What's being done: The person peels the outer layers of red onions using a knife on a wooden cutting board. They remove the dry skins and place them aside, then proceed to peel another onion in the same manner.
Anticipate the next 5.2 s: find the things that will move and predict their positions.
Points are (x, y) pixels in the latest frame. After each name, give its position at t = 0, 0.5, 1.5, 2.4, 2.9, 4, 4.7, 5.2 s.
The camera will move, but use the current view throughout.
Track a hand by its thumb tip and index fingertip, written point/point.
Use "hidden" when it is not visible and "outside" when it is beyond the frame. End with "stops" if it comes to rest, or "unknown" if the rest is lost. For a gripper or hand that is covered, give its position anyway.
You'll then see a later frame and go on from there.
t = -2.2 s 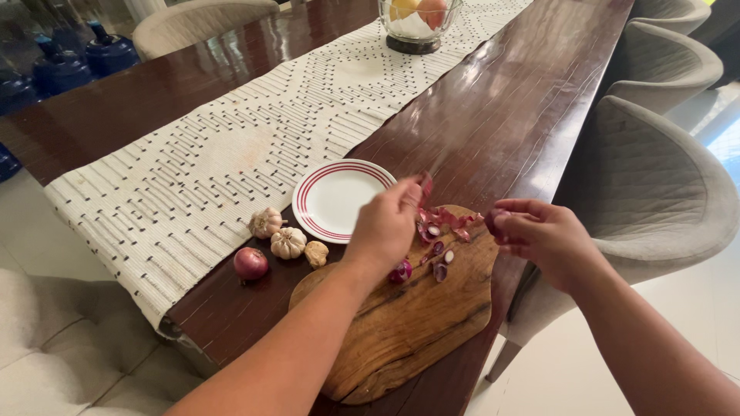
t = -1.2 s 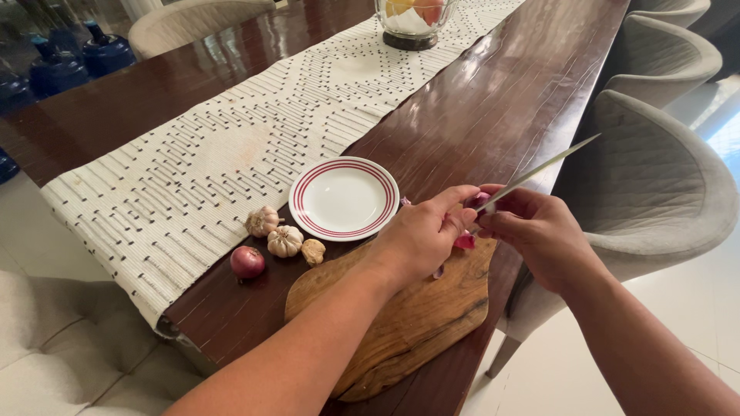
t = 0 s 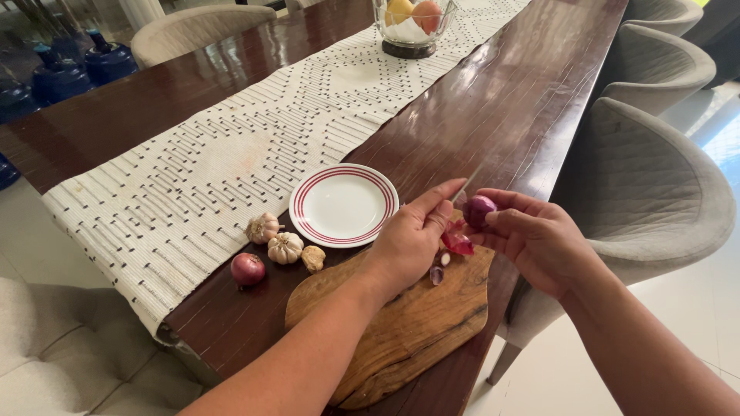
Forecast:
black-handled kitchen knife: (459, 193) (445, 196) (435, 217) (435, 218) (429, 217) (444, 206) (455, 210) (462, 210)
small red onion: (479, 211) (477, 219) (460, 244) (467, 254) (464, 243) (470, 217) (473, 219) (477, 212)
left hand: (454, 200)/(468, 178) (438, 206)/(443, 201) (426, 207)/(432, 210) (427, 210)/(441, 211) (441, 205)/(436, 240) (436, 206)/(442, 202) (447, 211)/(461, 210) (451, 207)/(452, 202)
right hand: (496, 212)/(478, 197) (491, 218)/(474, 206) (463, 250)/(450, 203) (465, 257)/(447, 211) (465, 241)/(474, 214) (490, 219)/(466, 203) (481, 221)/(471, 205) (488, 215)/(479, 201)

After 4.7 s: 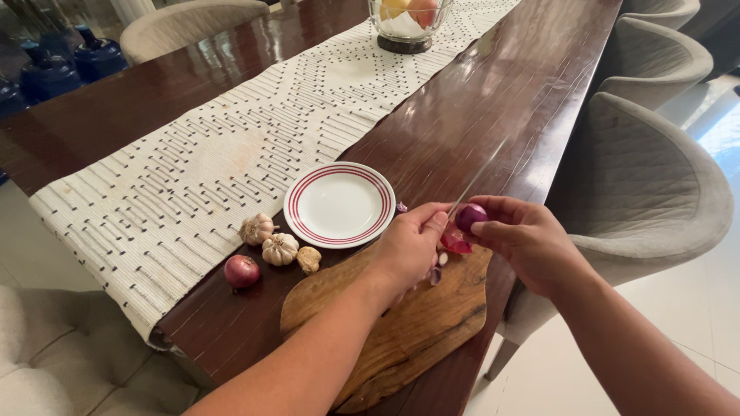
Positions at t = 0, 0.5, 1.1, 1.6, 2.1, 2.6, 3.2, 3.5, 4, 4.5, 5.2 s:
black-handled kitchen knife: (452, 209) (459, 210) (459, 205) (463, 206) (443, 203) (451, 209) (448, 205) (453, 201) (448, 204) (467, 210) (432, 194)
left hand: (444, 211)/(458, 209) (448, 207)/(449, 201) (454, 210)/(460, 201) (455, 210)/(460, 200) (439, 211)/(435, 212) (454, 225)/(439, 189) (442, 211)/(429, 198) (446, 216)/(450, 204) (444, 195)/(429, 189) (460, 212)/(465, 204) (425, 194)/(427, 187)
right hand: (478, 220)/(469, 203) (486, 215)/(476, 199) (479, 214)/(477, 196) (469, 219)/(470, 202) (481, 210)/(475, 197) (469, 221)/(471, 198) (467, 223)/(469, 202) (468, 222)/(468, 205) (468, 220)/(468, 203) (467, 219)/(475, 202) (487, 203)/(472, 196)

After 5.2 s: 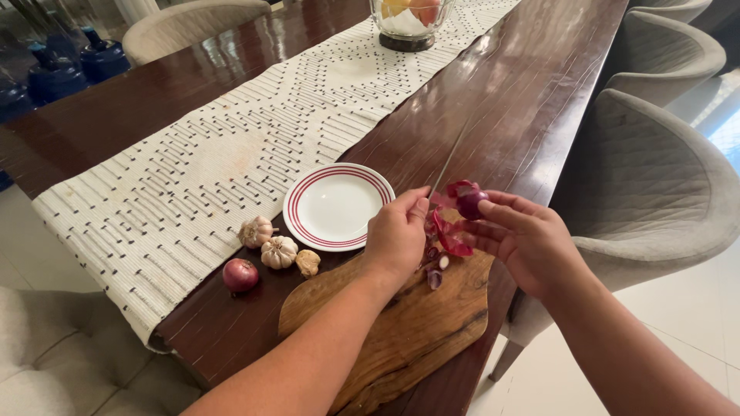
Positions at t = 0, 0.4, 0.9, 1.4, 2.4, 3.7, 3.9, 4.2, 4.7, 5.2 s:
black-handled kitchen knife: (432, 194) (471, 212) (437, 197) (466, 214) (432, 200) (435, 203) (431, 203) (440, 208) (471, 209) (460, 207)
small red onion: (472, 205) (474, 207) (470, 213) (470, 212) (484, 204) (476, 212) (484, 206) (487, 203) (475, 205) (475, 210)
left hand: (425, 194)/(428, 188) (465, 209)/(455, 178) (431, 194)/(439, 188) (458, 210)/(464, 195) (425, 207)/(425, 201) (430, 206)/(436, 201) (421, 208)/(426, 206) (433, 204)/(429, 184) (464, 215)/(460, 194) (459, 205)/(465, 192)
right hand: (489, 203)/(474, 196) (490, 202)/(477, 200) (484, 210)/(481, 193) (477, 210)/(468, 208) (502, 196)/(486, 199) (484, 218)/(486, 183) (496, 209)/(488, 187) (510, 196)/(480, 203) (489, 205)/(480, 195) (484, 213)/(486, 196)

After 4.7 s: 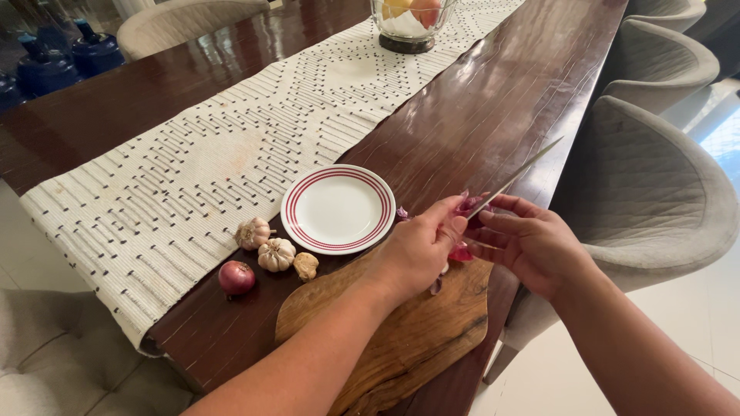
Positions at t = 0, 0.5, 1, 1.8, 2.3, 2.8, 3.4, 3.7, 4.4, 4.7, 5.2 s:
black-handled kitchen knife: (472, 214) (461, 211) (445, 209) (463, 218) (461, 222) (436, 217) (446, 222) (441, 226) (439, 225) stops
small red onion: (475, 210) (475, 215) (486, 210) (482, 216) (483, 217) (482, 221) (472, 241) (470, 242) (491, 231) (496, 214) (487, 233)
left hand: (465, 220)/(461, 199) (460, 209)/(466, 197) (438, 211)/(424, 189) (460, 235)/(468, 200) (466, 227)/(473, 198) (457, 218)/(450, 186) (448, 215)/(442, 204) (434, 207)/(441, 213) (442, 240)/(430, 200) (444, 246)/(432, 204) (432, 245)/(426, 204)
right hand: (489, 211)/(480, 200) (484, 218)/(486, 201) (507, 211)/(490, 196) (496, 206)/(482, 202) (495, 208)/(486, 205) (493, 212)/(484, 206) (471, 233)/(466, 210) (470, 246)/(458, 202) (475, 233)/(462, 198) (486, 216)/(478, 205) (498, 212)/(474, 221)

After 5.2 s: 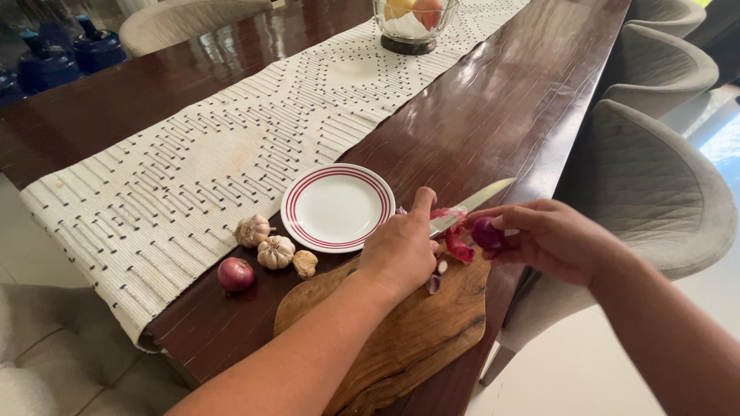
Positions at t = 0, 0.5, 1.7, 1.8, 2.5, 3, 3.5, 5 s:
black-handled kitchen knife: (437, 225) (431, 228) (427, 242) (428, 235) (429, 229) (436, 219) (409, 214) (376, 240)
small red onion: (488, 233) (490, 231) (478, 195) (486, 189) (461, 248) (477, 217) (481, 236) (462, 260)
pile of red onion skins: (456, 240) (456, 240) (456, 240) (456, 240) (459, 215) (449, 209) (441, 219) (438, 221)
left hand: (434, 244)/(428, 204) (423, 246)/(419, 204) (442, 246)/(433, 221) (439, 240)/(424, 219) (426, 211)/(431, 225) (436, 223)/(425, 227) (417, 236)/(423, 219) (397, 263)/(410, 229)
right hand: (500, 213)/(476, 222) (490, 207)/(471, 220) (476, 185)/(453, 192) (483, 176)/(463, 184) (456, 235)/(443, 239) (478, 198)/(463, 207) (475, 218)/(459, 212) (451, 271)/(443, 217)

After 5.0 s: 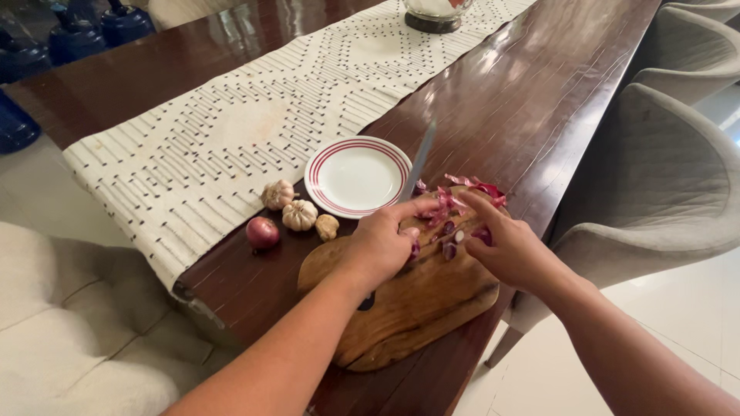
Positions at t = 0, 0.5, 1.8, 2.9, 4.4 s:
black-handled kitchen knife: (400, 211) (366, 229) (343, 230) (360, 222) (385, 271)
small red onion: (481, 237) (393, 250) (361, 267) (373, 259) (369, 258)
small red onion: (410, 248) (410, 248) (410, 248) (404, 270) (404, 272)
pile of red onion skins: (460, 198) (440, 199) (448, 217) (462, 210) (462, 210)
left hand: (419, 234)/(433, 203) (405, 267)/(393, 237) (369, 281)/(354, 248) (381, 272)/(369, 244) (389, 283)/(380, 270)
right hand: (470, 246)/(465, 196) (401, 226)/(400, 234) (462, 212)/(453, 200) (404, 284)/(404, 250) (407, 283)/(413, 262)

